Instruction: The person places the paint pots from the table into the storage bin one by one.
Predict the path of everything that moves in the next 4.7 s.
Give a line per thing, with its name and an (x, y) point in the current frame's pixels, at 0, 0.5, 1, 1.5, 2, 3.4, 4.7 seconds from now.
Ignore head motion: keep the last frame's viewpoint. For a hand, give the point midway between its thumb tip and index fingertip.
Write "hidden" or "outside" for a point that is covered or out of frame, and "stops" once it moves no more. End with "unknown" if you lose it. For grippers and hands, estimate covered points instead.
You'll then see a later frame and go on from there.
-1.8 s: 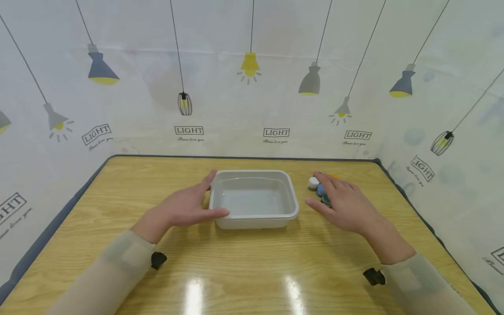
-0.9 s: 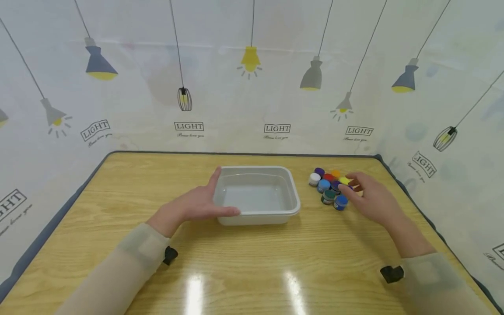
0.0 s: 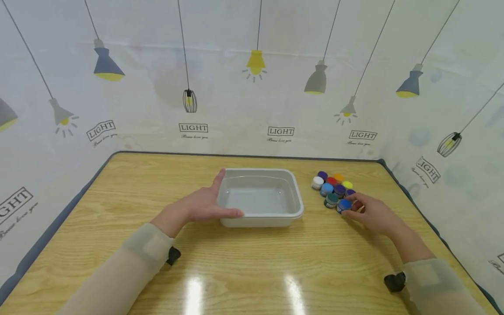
blue-lidded paint pot: (344, 207) (345, 202) (322, 186) (290, 179) (264, 177) (233, 192) (230, 191)
right hand: (339, 205) (339, 201) (318, 186) (288, 180) (264, 179) (236, 190) (235, 189)

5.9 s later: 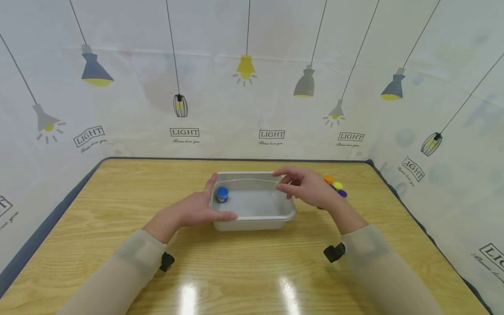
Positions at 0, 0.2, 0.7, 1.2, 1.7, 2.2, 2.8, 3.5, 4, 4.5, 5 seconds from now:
purple-lidded paint pot: (343, 193) (343, 193) (343, 193) (343, 193) (340, 196) (340, 197) (341, 195) (306, 187) (271, 186) (244, 190) (229, 190)
right hand: (275, 181) (290, 184) (324, 193) (341, 193) (338, 193) (336, 194) (336, 193) (304, 187) (271, 187) (246, 190) (231, 190)

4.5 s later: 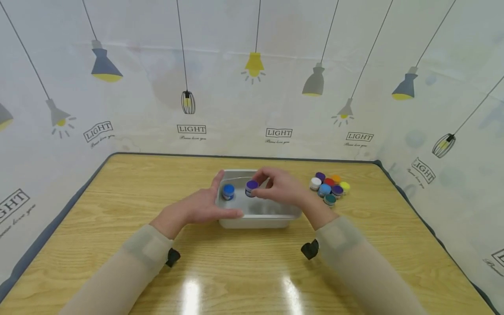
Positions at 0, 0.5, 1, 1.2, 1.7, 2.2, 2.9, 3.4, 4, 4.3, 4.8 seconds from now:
purple-lidded paint pot: (251, 188) (235, 188) (232, 194) (231, 200) stops
right hand: (253, 188) (237, 188) (233, 193) (233, 198) (234, 199) (232, 199) (231, 198) (232, 198) (246, 186) (273, 181) (312, 188)

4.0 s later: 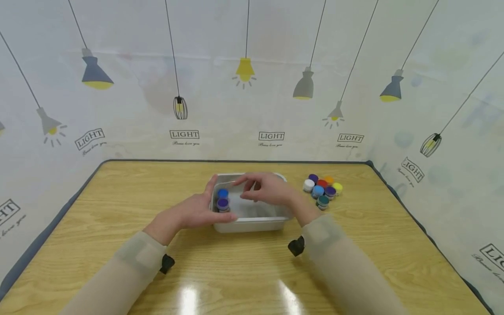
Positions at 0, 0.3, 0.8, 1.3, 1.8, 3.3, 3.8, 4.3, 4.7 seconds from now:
dark green-lidded paint pot: (322, 202) (322, 202) (322, 202) (322, 202) (322, 204) (278, 194) (248, 196) (227, 197) (224, 202)
right hand: (240, 190) (266, 184) (305, 189) (320, 197) (319, 201) (279, 192) (249, 194) (229, 194) (227, 198)

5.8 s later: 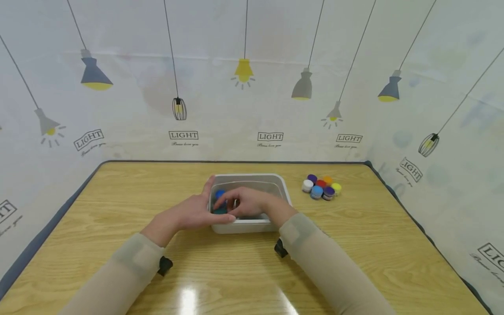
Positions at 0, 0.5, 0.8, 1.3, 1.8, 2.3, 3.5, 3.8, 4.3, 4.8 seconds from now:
right hand: (223, 211) (224, 211) (223, 211) (229, 197) (264, 190) (300, 194) (333, 184) (333, 185) stops

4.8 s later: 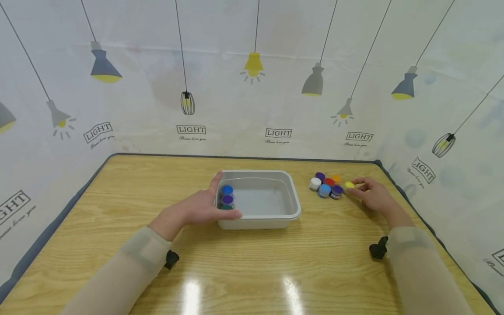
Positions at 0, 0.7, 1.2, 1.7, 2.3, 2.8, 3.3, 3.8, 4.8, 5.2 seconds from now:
yellow-lidded paint pot: (349, 187) (349, 178) (311, 180) (274, 181) (248, 183) (241, 186) (243, 192) stops
right hand: (345, 185) (345, 176) (310, 178) (274, 180) (249, 181) (242, 184) (243, 191) stops

